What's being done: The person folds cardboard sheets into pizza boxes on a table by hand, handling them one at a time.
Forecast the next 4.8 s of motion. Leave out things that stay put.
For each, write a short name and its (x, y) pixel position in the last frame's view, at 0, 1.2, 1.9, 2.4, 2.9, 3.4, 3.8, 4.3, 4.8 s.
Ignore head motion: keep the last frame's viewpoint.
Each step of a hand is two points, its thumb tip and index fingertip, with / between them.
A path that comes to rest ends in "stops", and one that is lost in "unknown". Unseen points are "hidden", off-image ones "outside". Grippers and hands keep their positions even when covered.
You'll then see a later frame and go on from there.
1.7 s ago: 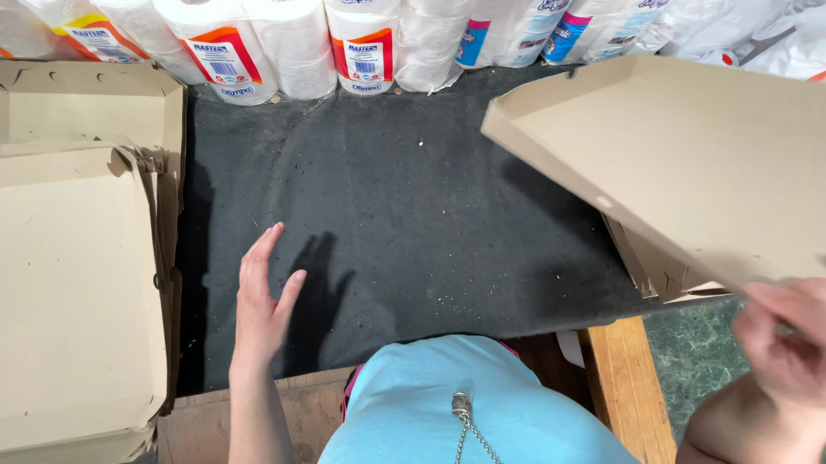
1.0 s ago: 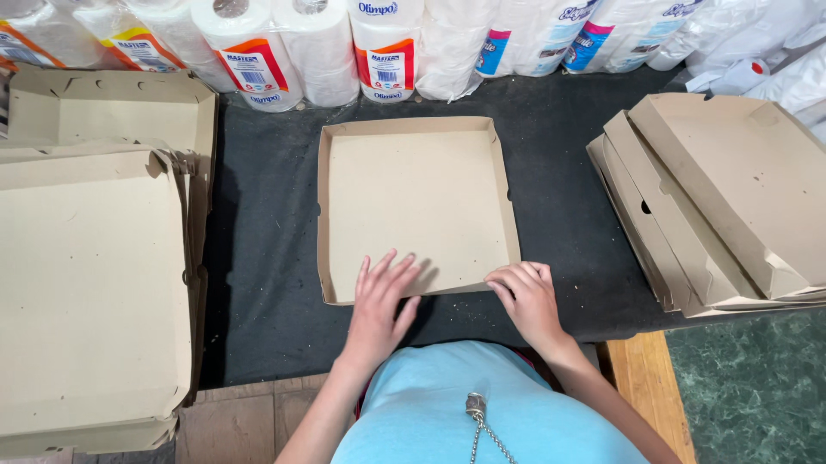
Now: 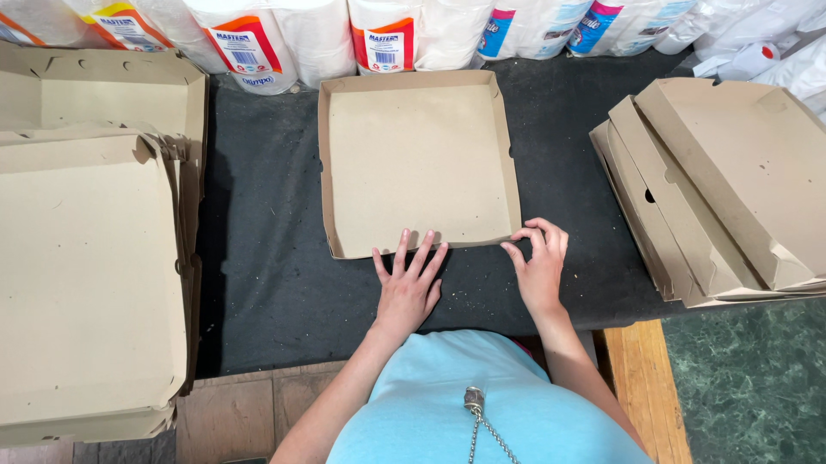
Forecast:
brown cardboard pizza box tray: (417, 165) (422, 169) (419, 182) (414, 178) (415, 176) (422, 177) (421, 176) (428, 197) (420, 178)
left hand: (437, 282)/(448, 246) (325, 206)/(337, 198) (465, 277)/(466, 268) (470, 278)/(486, 265) (462, 278)/(490, 256) (461, 277)/(471, 245) (316, 213)/(329, 198) (430, 294)/(418, 276) (468, 247)/(453, 210)
right hand: (503, 244)/(516, 241) (532, 247)/(539, 237) (502, 262)/(515, 225) (507, 259)/(511, 257) (499, 259)/(504, 258) (533, 248)/(522, 262) (546, 248)/(534, 247) (520, 260)/(529, 238) (515, 259)/(521, 255)

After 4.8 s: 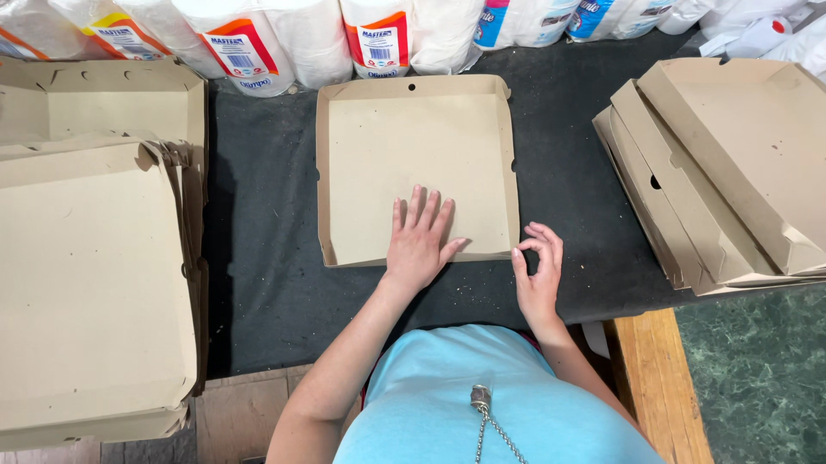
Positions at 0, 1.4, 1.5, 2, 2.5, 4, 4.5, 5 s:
brown cardboard pizza box tray: (417, 171) (423, 182) (425, 184) (432, 185) (429, 186) (434, 189) (435, 186) (424, 202)
left hand: (467, 239)/(451, 202) (332, 218)/(328, 211) (350, 246)/(341, 233) (466, 277)/(455, 274) (466, 274)/(456, 271) (404, 166)/(374, 129) (403, 130)/(379, 102) (376, 298)/(392, 316)
right hand: (515, 249)/(521, 245) (539, 249)/(544, 235) (539, 245)/(553, 230) (510, 280)/(519, 278) (525, 277)/(529, 276) (466, 168)/(498, 130) (465, 131)/(493, 102) (528, 210)/(532, 191)

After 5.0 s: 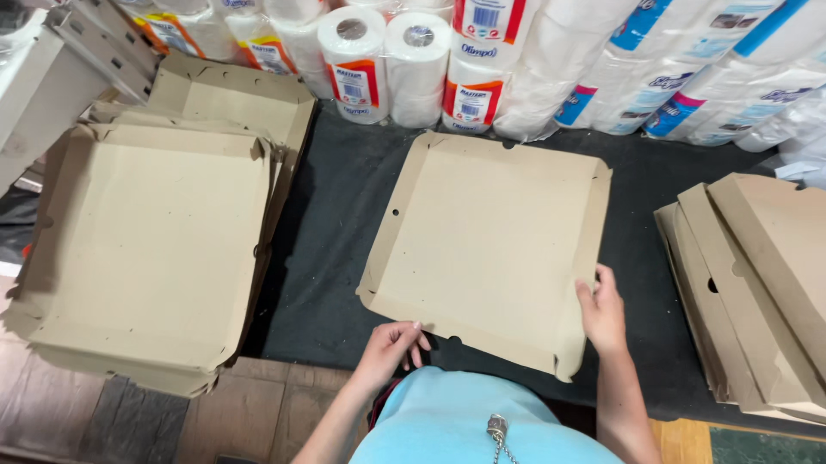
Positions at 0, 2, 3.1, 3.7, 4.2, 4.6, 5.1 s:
brown cardboard pizza box tray: (488, 247) (164, 262) stops
brown cardboard pizza box tray with grease spots: (803, 271) outside (500, 213) (499, 210) (498, 210) (503, 211) (510, 214)
left hand: (422, 324)/(431, 345) (324, 290)/(326, 268) (475, 332)/(492, 302) (485, 331)/(495, 289) (485, 331)/(495, 289) (485, 335)/(496, 293) (418, 243)/(422, 238)
right hand: (581, 281)/(588, 264) outside (552, 309)/(557, 305) (567, 309)/(581, 310) (562, 310)/(567, 308) (593, 318)/(598, 316) (607, 307)/(626, 293)

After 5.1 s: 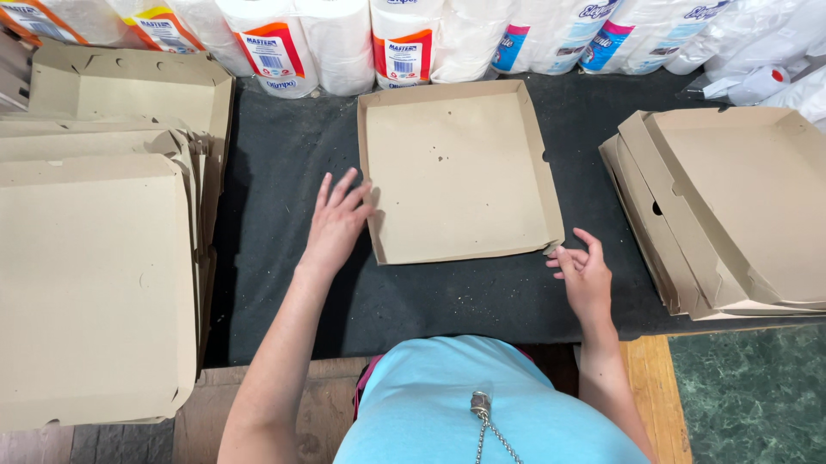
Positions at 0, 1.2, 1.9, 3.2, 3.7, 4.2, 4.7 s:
brown cardboard pizza box tray with grease spots: (458, 173) (435, 186) (439, 189) (434, 187) (436, 189) (456, 193) (449, 194)
left hand: (369, 217)/(372, 212) (460, 288)/(468, 274) (447, 288)/(466, 273) (463, 277)/(452, 258) (462, 272)/(452, 254) (357, 224)/(365, 211) (455, 288)/(443, 279)
right hand: (562, 249)/(578, 232) (512, 279)/(524, 272) (536, 288)/(542, 286) (514, 283)/(520, 279) (531, 286)/(534, 284) (572, 254)/(579, 253) (529, 269)/(536, 251)

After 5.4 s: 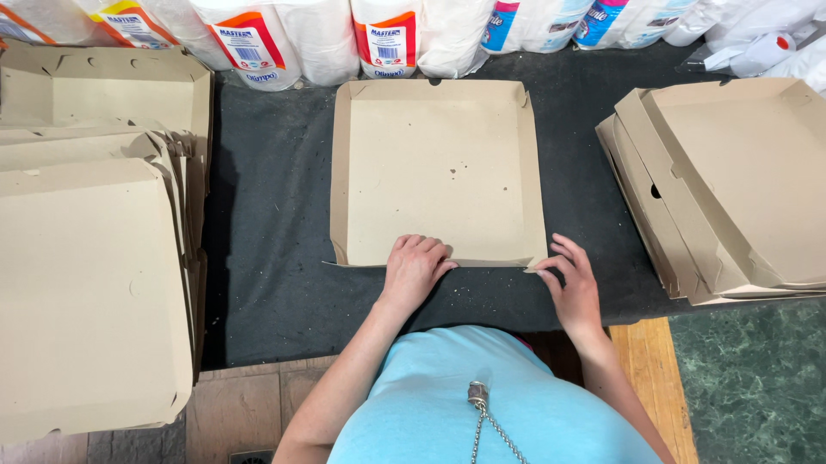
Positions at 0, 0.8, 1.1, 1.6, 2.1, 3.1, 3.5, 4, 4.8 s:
brown cardboard pizza box tray with grease spots: (438, 174) (434, 181) (435, 183) (435, 185) (433, 182) (352, 153) (62, 219) (62, 278) (62, 278)
left hand: (455, 267)/(443, 260) (399, 254)/(372, 211) (391, 212)/(365, 170) (406, 135)/(384, 101) (404, 138)/(393, 109) (354, 286)/(343, 312) (115, 367)/(98, 373) (179, 301)/(119, 277) (257, 267)/(212, 234)
right hand: (542, 272)/(539, 270) (468, 233)/(492, 195) (467, 192)/(500, 155) (451, 134)/(489, 99) (480, 129)/(513, 100) (482, 208)/(482, 186) (486, 229)/(474, 205) (512, 237)/(500, 221) (739, 254)/(755, 248)

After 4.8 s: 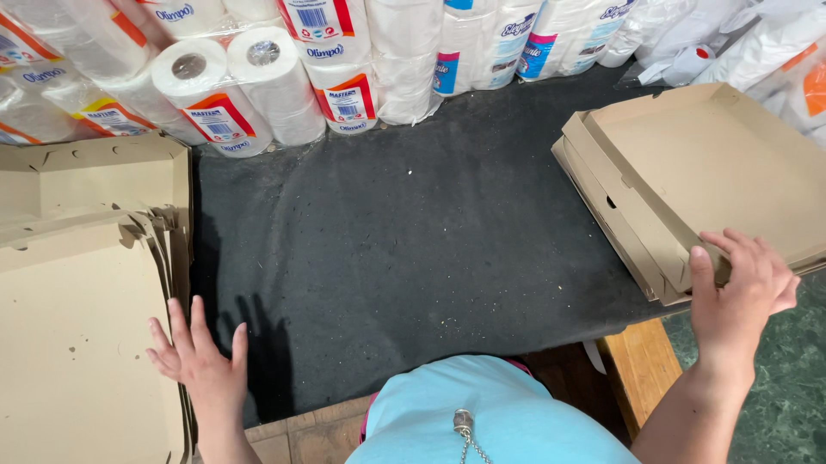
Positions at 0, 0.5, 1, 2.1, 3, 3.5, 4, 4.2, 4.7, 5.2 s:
brown cardboard pizza box tray: (716, 174) (710, 177) hidden (389, 208) (393, 208) (396, 211) (395, 223) (393, 222) (394, 221) (429, 223)
left hand: (243, 327)/(196, 301) (274, 319)/(238, 289) (280, 316)/(245, 286) (405, 318)/(398, 278) (402, 312)/(393, 275) (320, 273)/(316, 251) (434, 306)/(419, 304) (440, 297)/(427, 299) (439, 297)/(427, 298) (346, 279)/(360, 263)
right hand: (695, 251)/(708, 243) (717, 247)/(724, 247) unknown

